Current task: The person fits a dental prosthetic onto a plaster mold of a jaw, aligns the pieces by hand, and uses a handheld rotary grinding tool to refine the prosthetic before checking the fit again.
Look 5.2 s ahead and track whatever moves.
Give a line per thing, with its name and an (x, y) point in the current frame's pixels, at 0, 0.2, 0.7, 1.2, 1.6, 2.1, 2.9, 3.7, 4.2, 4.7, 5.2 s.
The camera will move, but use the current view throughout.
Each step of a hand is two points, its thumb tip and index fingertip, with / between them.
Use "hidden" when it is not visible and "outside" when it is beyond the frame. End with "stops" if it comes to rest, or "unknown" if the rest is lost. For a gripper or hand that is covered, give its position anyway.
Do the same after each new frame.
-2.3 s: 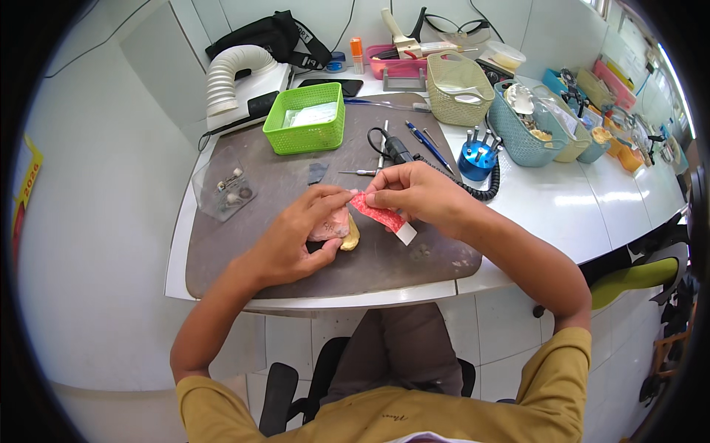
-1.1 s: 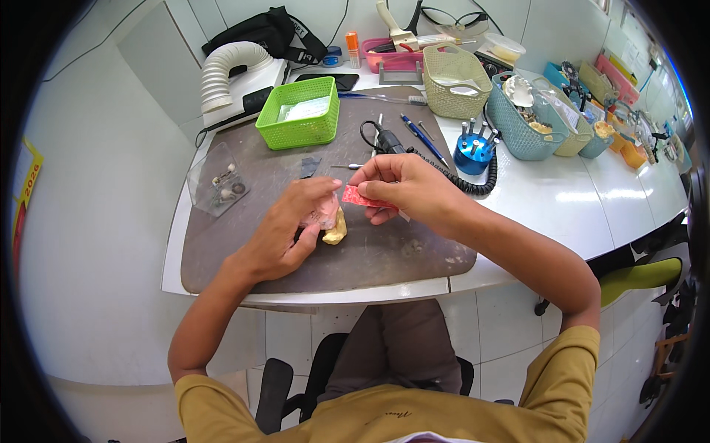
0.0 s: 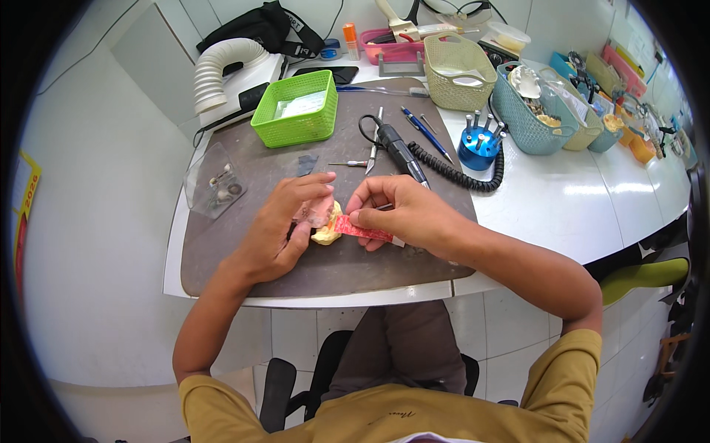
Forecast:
pink plaster dental cast: (314, 212) (323, 213) (324, 211) (323, 211) (323, 209) (320, 215) (329, 182) (335, 172) stops
yellow plaster dental cast: (328, 227) (328, 227) (328, 227) (328, 227) (328, 227) (328, 227) (344, 193) (331, 154) (336, 162) (340, 165) (341, 165)
red and blue articulating paper strip: (366, 230) (363, 233) (363, 234) (360, 229) (357, 225) (355, 234) (368, 202) (375, 184) (371, 217) (370, 215) (360, 219)
left hand: (303, 224)/(327, 189) (313, 230)/(338, 192) (312, 228)/(340, 191) (312, 225)/(337, 191) (311, 226)/(338, 191) (308, 233)/(336, 193) (320, 208)/(324, 156) (344, 195)/(331, 147) (345, 202)/(335, 149) (342, 197)/(337, 151) (338, 189)/(334, 144)
right hand: (351, 216)/(352, 218) (350, 221)/(351, 224) (351, 225)/(351, 217) (343, 220)/(349, 213) (339, 214)/(346, 205) (343, 216)/(354, 178) (344, 227)/(361, 147) (381, 149)/(369, 124) (369, 166)/(375, 117) (365, 168)/(359, 147) (363, 188)/(359, 148)

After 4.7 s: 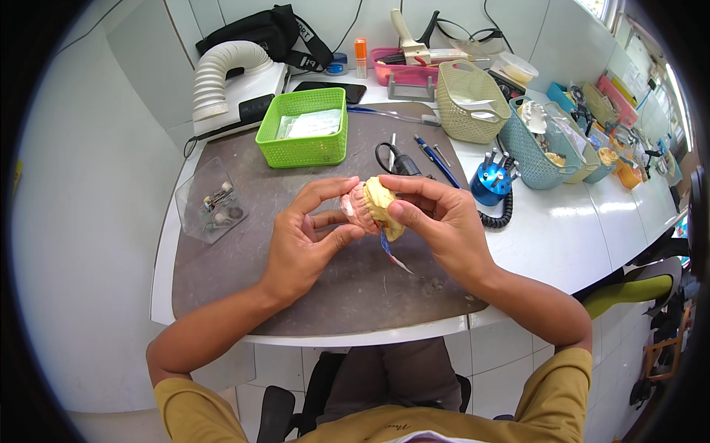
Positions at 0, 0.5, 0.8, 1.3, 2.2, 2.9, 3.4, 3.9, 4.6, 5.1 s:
pink plaster dental cast: (356, 207) (352, 204) (351, 205) (349, 205) (351, 223) (349, 226) (350, 231) (348, 228) (348, 223) (302, 192)
yellow plaster dental cast: (382, 207) (377, 205) (376, 207) (375, 208) (377, 225) (376, 228) (377, 231) (373, 228) (375, 222) (401, 190)
red and blue articulating paper strip: (390, 251) (379, 254) (376, 261) (373, 262) (389, 258) (387, 260) (392, 266) (389, 262) (386, 262) (364, 253)
left hand: (362, 232)/(356, 181) (359, 224)/(351, 172) (351, 221)/(350, 173) (352, 225)/(348, 171) (353, 237)/(348, 196) (358, 247)/(356, 200) (359, 254)/(361, 201) (358, 257)/(358, 200) (358, 251)/(359, 199) (307, 211)/(308, 170)
right hand: (392, 205)/(381, 179) (385, 224)/(380, 179) (385, 230)/(382, 182) (383, 233)/(380, 188) (384, 245)/(379, 207) (386, 251)/(377, 212) (387, 255)/(378, 213) (386, 254)/(376, 211) (386, 247)/(378, 203) (402, 207)/(405, 152)

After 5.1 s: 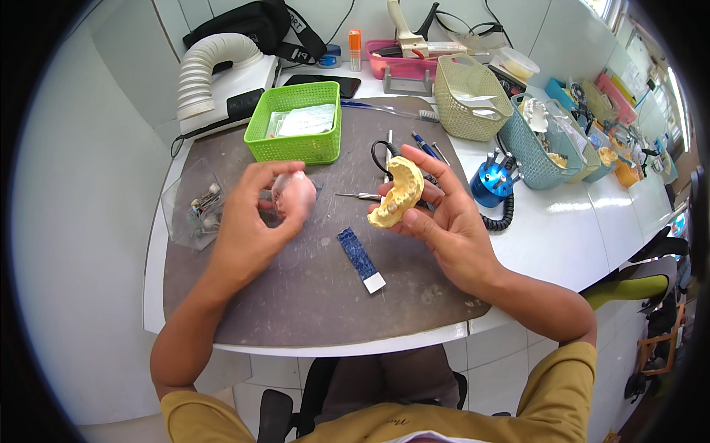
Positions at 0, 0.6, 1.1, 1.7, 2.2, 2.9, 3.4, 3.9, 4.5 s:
pink plaster dental cast: (294, 195) (294, 206) (294, 206) (294, 206) (294, 206) (300, 210) (391, 254) (423, 213) (410, 196)
yellow plaster dental cast: (401, 193) (367, 246) (368, 251) (370, 252) (361, 259) (257, 279) (317, 141) (332, 179) (360, 206)
small tooth-colored dental prosthetic: (387, 210) (355, 256) (359, 258) (362, 258) (351, 265) (242, 283) hidden hidden hidden
left hand: (300, 215)/(300, 171) outside outside (359, 291)/(350, 253) (345, 276)/(348, 250) (239, 289)/(224, 246) (286, 126)/(311, 120) (334, 195)/(325, 147) (361, 230)/(351, 168)
right hand: (401, 212)/(404, 151) (373, 261)/(380, 212) (378, 269)/(382, 224) (378, 270)/(387, 223) (372, 278)/(380, 226) (313, 224)/(287, 191) (415, 269)/(369, 235) (422, 186)/(395, 195) (414, 231)/(407, 156)

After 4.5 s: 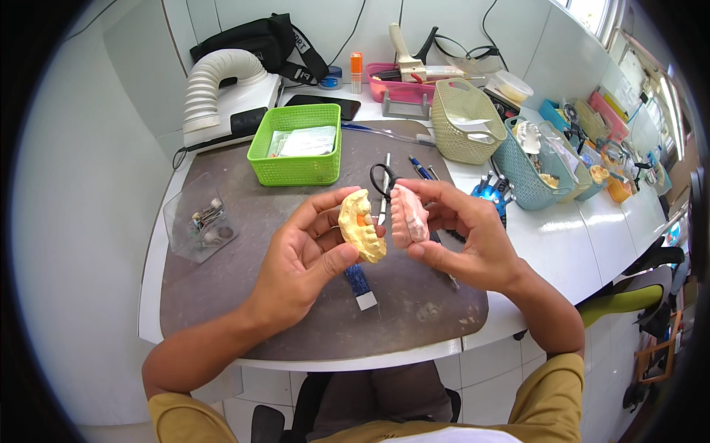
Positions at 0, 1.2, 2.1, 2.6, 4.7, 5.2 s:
pink plaster dental cast: (408, 217) (398, 241) (389, 236) (379, 232) (384, 225) (389, 228)
yellow plaster dental cast: (361, 226) (365, 232) (358, 234) (353, 235) (362, 244) (367, 252)
left hand: (361, 249)/(352, 189) (367, 262)/(358, 197) (359, 242)/(352, 196) (344, 225)/(353, 212) (365, 246)/(370, 221) (367, 251)/(372, 222)
right hand: (411, 251)/(406, 179) (402, 274)/(389, 202) (397, 270)/(391, 207) (389, 253)/(380, 208) (398, 252)/(388, 196) (407, 254)/(397, 201)

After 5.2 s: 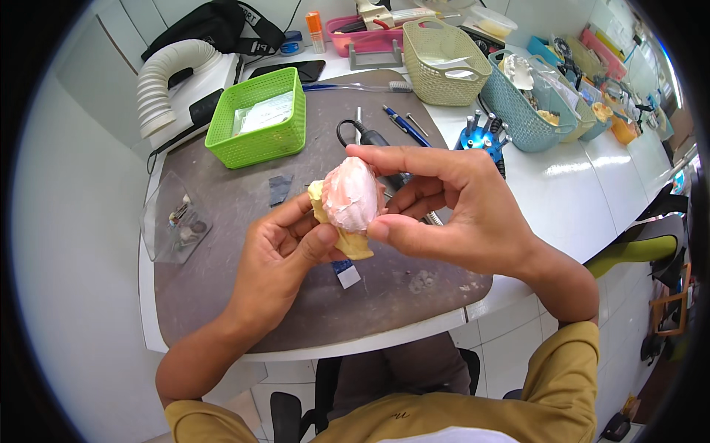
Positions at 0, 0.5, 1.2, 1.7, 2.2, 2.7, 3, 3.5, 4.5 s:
pink plaster dental cast: (352, 195) (354, 196) (355, 199) (349, 201) (348, 185) (360, 191) (355, 198) (361, 213) (383, 195)
yellow plaster dental cast: (338, 224) (339, 226) (337, 227) (336, 233) (337, 217) (339, 214) (325, 212) (332, 230) (290, 223)
left hand: (334, 225)/(342, 188) (334, 231)/(338, 190) (335, 235)/(337, 188) (330, 236)/(334, 190) (323, 215)/(322, 196) (345, 244)/(342, 193) (332, 242)/(324, 203) (345, 272)/(325, 216) (286, 234)/(284, 195)
right hand: (376, 223)/(362, 160) (381, 232)/(357, 155) (384, 241)/(358, 153) (379, 242)/(359, 157) (356, 187)/(354, 177) (364, 166)/(358, 190) (359, 225)/(347, 163) (363, 256)/(330, 165) (386, 230)/(356, 161)

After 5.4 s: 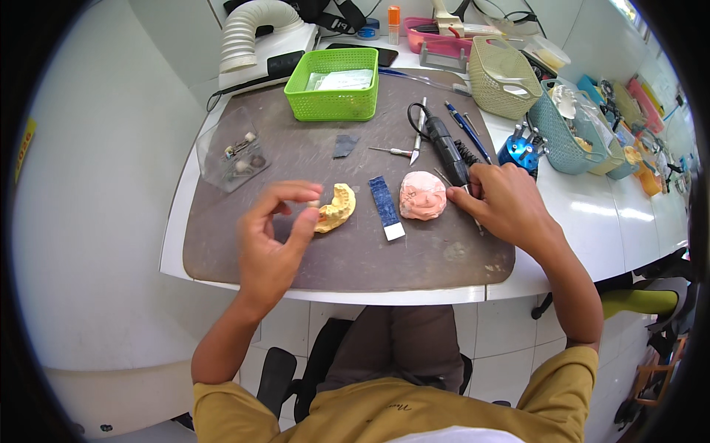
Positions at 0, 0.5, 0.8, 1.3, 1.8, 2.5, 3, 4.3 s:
black rotary grinding handpiece: (448, 154) (541, 128) (522, 216) (494, 248) stops
small tooth-colored dental prosthetic: (314, 204) (371, 175) (409, 157) (419, 194) stops
left hand: (314, 212)/(312, 201) (417, 168)/(419, 161) (406, 160)/(410, 147) (414, 196)/(416, 184) (413, 191)/(415, 184) (411, 187)/(416, 183) stops
right hand: (450, 193)/(484, 199) (482, 130)/(478, 140) (461, 173)/(469, 150) (435, 222)/(456, 189) (436, 227)/(455, 192) (432, 223)/(455, 193) stops

